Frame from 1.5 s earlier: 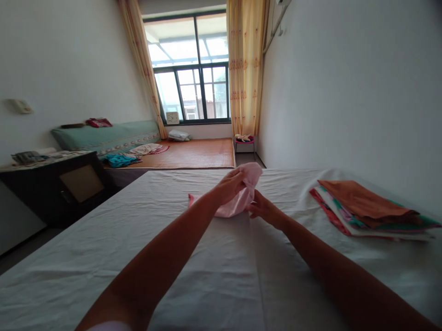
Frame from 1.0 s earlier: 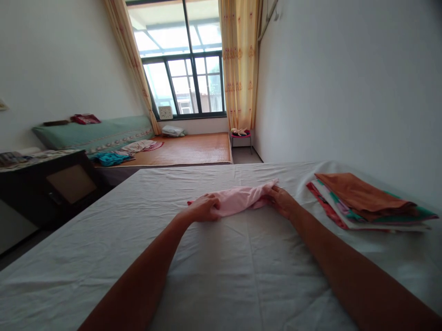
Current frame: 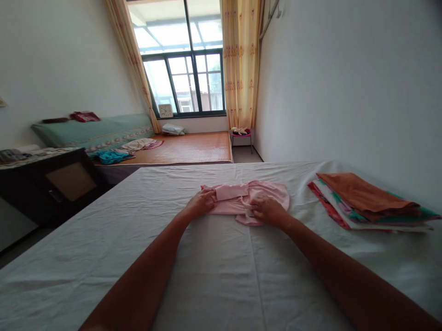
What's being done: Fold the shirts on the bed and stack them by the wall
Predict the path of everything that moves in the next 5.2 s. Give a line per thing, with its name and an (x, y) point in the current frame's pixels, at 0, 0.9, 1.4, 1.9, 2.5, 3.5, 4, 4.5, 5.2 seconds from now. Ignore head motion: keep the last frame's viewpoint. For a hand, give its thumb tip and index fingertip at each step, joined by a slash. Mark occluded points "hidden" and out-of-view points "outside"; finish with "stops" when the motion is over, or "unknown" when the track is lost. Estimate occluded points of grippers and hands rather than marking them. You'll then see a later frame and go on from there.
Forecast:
pink T-shirt: (242, 200) (243, 225) (241, 220) (239, 201) (238, 198) (237, 221) (237, 220) (237, 218) (236, 209)
left hand: (215, 203)/(218, 196) (214, 209)/(220, 195) (204, 183)/(203, 186) (203, 162)/(202, 159) (209, 227)/(213, 222) (189, 251)/(199, 251) (199, 190)/(198, 185) (190, 263)/(205, 251) (197, 216)/(198, 213)
right hand: (253, 211)/(251, 207) (278, 195)/(283, 185) (285, 191)/(283, 193) (273, 166)/(275, 160) (283, 212)/(275, 208) (302, 231)/(298, 234) (297, 233)/(291, 236) (297, 237)/(290, 235) (287, 210)/(288, 216)

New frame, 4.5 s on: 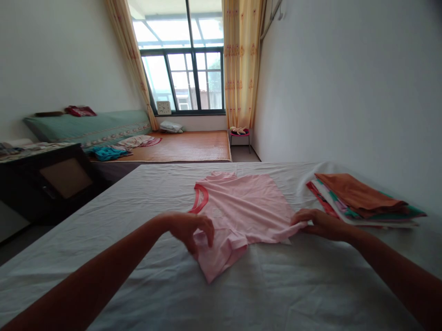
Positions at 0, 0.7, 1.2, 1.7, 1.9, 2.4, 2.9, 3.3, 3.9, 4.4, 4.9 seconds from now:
pink T-shirt: (242, 213) (241, 205) (237, 196) (238, 197) (237, 197) (239, 196) (237, 196) (243, 197) (234, 196) (241, 196) (240, 198)
left hand: (200, 254)/(213, 244) (205, 211)/(205, 208) (204, 208)/(208, 198) (200, 207)/(204, 202) (207, 196)/(211, 195) (223, 210)/(218, 197) (222, 210)/(216, 197) (221, 211)/(216, 198) (218, 207)/(210, 196) (218, 207)/(211, 196) (211, 175)/(209, 177)
right hand: (298, 231)/(291, 229) (289, 206)/(289, 212) (277, 200)/(275, 195) (283, 202)/(278, 198) (271, 203)/(264, 197) (272, 205)/(270, 195) (263, 202)/(262, 200) (226, 194)/(226, 185) (236, 204)/(231, 194) (268, 194)/(266, 187) (269, 174)/(266, 170)

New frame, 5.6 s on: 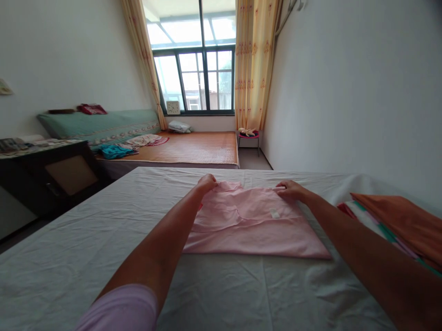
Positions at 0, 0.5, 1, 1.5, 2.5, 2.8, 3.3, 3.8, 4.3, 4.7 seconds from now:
pink T-shirt: (252, 221) (252, 230) (253, 229) (252, 232) (242, 226) (241, 225) (239, 225) (239, 227) (238, 226) (243, 227)
left hand: (220, 184)/(217, 182) (198, 222)/(207, 223) (206, 218)/(214, 217) (205, 212)/(209, 209) (200, 213)/(206, 212) (203, 216)/(208, 206) (198, 215)/(204, 215) (192, 217)/(201, 219) (204, 227)/(206, 227) (203, 224)/(207, 225)
right hand: (277, 194)/(276, 191) (303, 217)/(298, 215) (306, 212)/(299, 208) (303, 213)/(298, 211) (258, 203)/(256, 203) (225, 218)/(230, 218) (237, 219)/(231, 215) (246, 214)/(238, 217) (239, 228)/(233, 227) (252, 211)/(255, 215)

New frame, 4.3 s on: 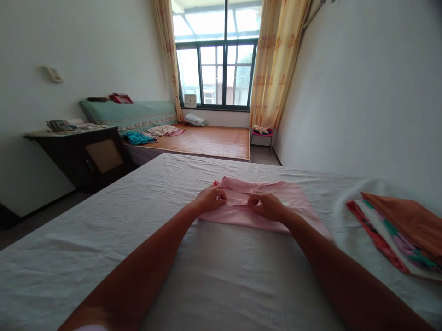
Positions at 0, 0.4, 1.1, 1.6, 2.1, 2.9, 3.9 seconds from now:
pink T-shirt: (254, 205) (258, 206) (261, 207) (265, 210) (260, 209) stops
left hand: (225, 202)/(226, 203) (225, 200)/(227, 202) (231, 179)/(228, 181) (230, 203)/(224, 189) (220, 207)/(230, 200) (224, 191)/(224, 193) (236, 208)/(234, 195)
right hand: (255, 206)/(250, 205) (266, 195)/(268, 199) (291, 187)/(289, 186) (314, 210)/(305, 210) (256, 215)/(246, 207) (258, 198)/(257, 198) (256, 209)/(255, 198)

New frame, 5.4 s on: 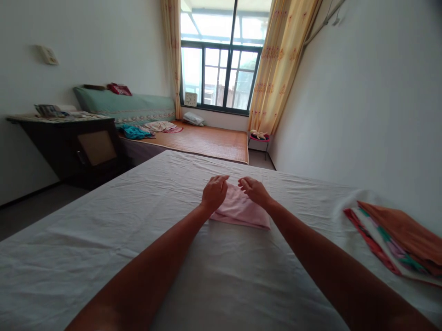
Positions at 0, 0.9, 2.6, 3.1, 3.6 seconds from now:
pink T-shirt: (240, 208) (248, 207) (437, 232) outside (424, 230)
rust-orange shirt: (407, 234) (407, 234) (407, 234) (420, 254) (431, 263)
green and pink striped shirt: (389, 243) (389, 243) (389, 243) (383, 254) (407, 264)
white shirt: (387, 254) (387, 254) (387, 254) (394, 258) (415, 269)
coral-red shirt: (373, 246) (373, 246) (373, 246) (366, 240) (364, 242)
left hand: (226, 183)/(230, 177) (237, 204)/(237, 196) unknown
right hand: (239, 182)/(235, 184) (260, 197)/(264, 192) outside outside outside

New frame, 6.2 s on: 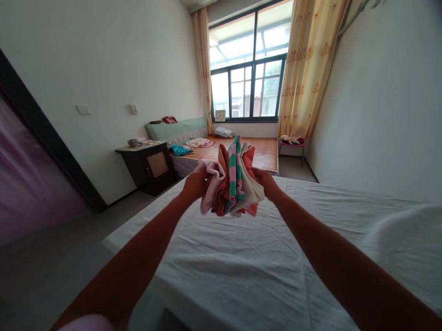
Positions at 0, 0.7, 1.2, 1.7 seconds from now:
pink T-shirt: (209, 184) (172, 212) stops
rust-orange shirt: (222, 182) (211, 201) (210, 199) (201, 210)
green and pink striped shirt: (235, 175) (231, 200) (232, 200) (212, 181)
white shirt: (249, 188) (226, 220) (226, 220) hidden
coral-red shirt: (250, 165) (239, 211) stops
left hand: (213, 181)/(212, 179) (199, 200)/(197, 201) (201, 183)/(201, 185) (172, 170)/(174, 169)

